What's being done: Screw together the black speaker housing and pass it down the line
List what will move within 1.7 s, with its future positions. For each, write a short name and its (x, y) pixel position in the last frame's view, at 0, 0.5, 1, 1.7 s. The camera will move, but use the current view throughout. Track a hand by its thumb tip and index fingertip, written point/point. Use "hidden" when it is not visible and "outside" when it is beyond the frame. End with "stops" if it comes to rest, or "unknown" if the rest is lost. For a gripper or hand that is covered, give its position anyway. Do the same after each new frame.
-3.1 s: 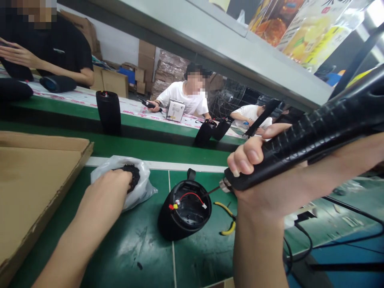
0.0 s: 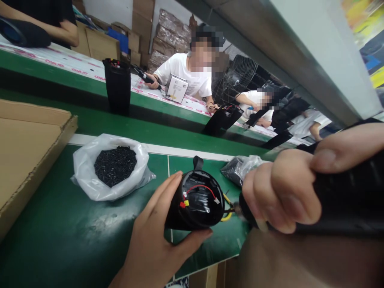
black electric screwdriver: (327, 192) (351, 206) (383, 224) (359, 192)
left hand: (202, 221)/(181, 175) (203, 222)/(183, 175) (175, 204)/(171, 169) (123, 156)/(120, 166)

